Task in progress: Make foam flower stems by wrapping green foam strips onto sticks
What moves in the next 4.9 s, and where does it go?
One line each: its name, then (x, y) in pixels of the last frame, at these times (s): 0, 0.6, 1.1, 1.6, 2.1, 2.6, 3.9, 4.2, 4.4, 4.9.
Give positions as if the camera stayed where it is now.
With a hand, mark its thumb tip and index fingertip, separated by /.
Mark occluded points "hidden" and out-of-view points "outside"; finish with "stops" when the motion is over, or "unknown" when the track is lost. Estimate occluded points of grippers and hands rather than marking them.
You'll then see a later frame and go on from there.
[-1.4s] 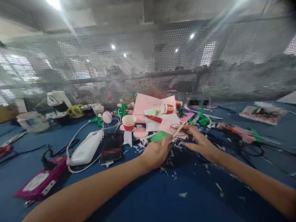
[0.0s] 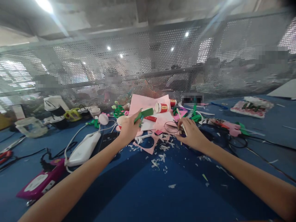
dark green foam piece: (145, 114) (152, 128) (165, 137) (161, 124) (172, 109) hidden hidden hidden hidden hidden
wooden stick: (183, 125) (178, 133) (175, 132) (181, 132) (184, 121) hidden (179, 136) stops
left hand: (140, 120)/(142, 111) (149, 135)/(152, 125) (153, 141)/(162, 134) (147, 130)/(146, 120) (149, 128)/(143, 120) (140, 104)/(143, 106) unknown
right hand: (177, 133)/(179, 129) (173, 138)/(172, 134) (173, 140)/(164, 126) (173, 129)/(168, 132) (177, 116)/(179, 122) (163, 99)/(172, 100) (158, 113)/(159, 107) (158, 112)/(159, 107) (157, 114)/(159, 107) (155, 113)/(161, 105)

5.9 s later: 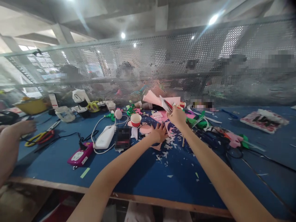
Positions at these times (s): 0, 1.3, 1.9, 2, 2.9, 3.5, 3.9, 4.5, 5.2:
red paper cup: (136, 120) (136, 120) (137, 122) (137, 122) (145, 113) (148, 111) stops
pink foam scrap with round cutout: (156, 144) (156, 144) (156, 144) (156, 144) (156, 144) (156, 144) (154, 143) (151, 141) (149, 140)
left hand: (169, 135)/(168, 127) (152, 126)/(150, 124) (139, 120)/(137, 113) (140, 122)/(138, 113) (147, 117)/(144, 108) (152, 124)/(149, 115) (167, 139)/(164, 129) unknown
right hand: (168, 113)/(173, 109) (163, 119)/(167, 114) (165, 116)/(169, 112) (165, 116)/(169, 112) (166, 115)/(170, 111) stops

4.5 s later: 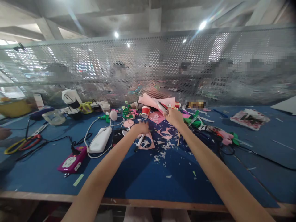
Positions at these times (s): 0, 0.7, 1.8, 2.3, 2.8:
stack of pink sheets with craft items: (157, 104) (157, 105) (156, 110) (155, 107) (155, 107)
right hand: (165, 113)/(168, 111) (164, 115)/(168, 112) (165, 131)/(165, 125) (189, 125)/(192, 124) (204, 117)/(206, 117)

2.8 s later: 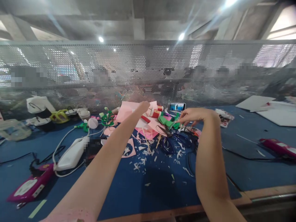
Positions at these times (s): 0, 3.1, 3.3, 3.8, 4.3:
blue-handled scissors: (166, 140) hidden (149, 143) (151, 142) (151, 141)
light green foam piece: hidden (135, 117) (137, 117) (140, 120) (141, 120)

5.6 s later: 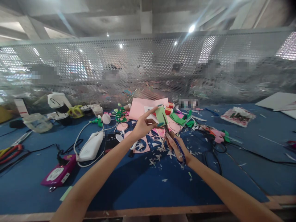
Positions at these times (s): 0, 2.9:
left hand: (159, 126)/(157, 107) (153, 115)/(153, 124)
right hand: (168, 137)/(166, 141) (162, 141)/(164, 145)

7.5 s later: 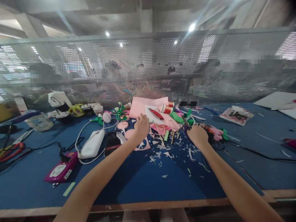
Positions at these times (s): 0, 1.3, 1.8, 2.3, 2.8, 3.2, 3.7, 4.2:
light green foam piece: hidden (158, 127) (161, 131) (160, 127) (161, 128) (162, 127) (163, 133) (166, 132)
left hand: (149, 122)/(146, 118) (161, 131)/(161, 128) (166, 138)/(164, 132) (157, 127)/(158, 128) (158, 128)/(159, 129) (164, 134)/(161, 133) (169, 141)/(168, 141) (168, 141)/(167, 141)
right hand: (186, 128)/(190, 131) (179, 133)/(180, 128) (166, 133)/(166, 131) (176, 125)/(176, 126) (182, 119)/(182, 126) (176, 122)/(176, 124) (167, 130)/(167, 134) (172, 125)/(166, 131)

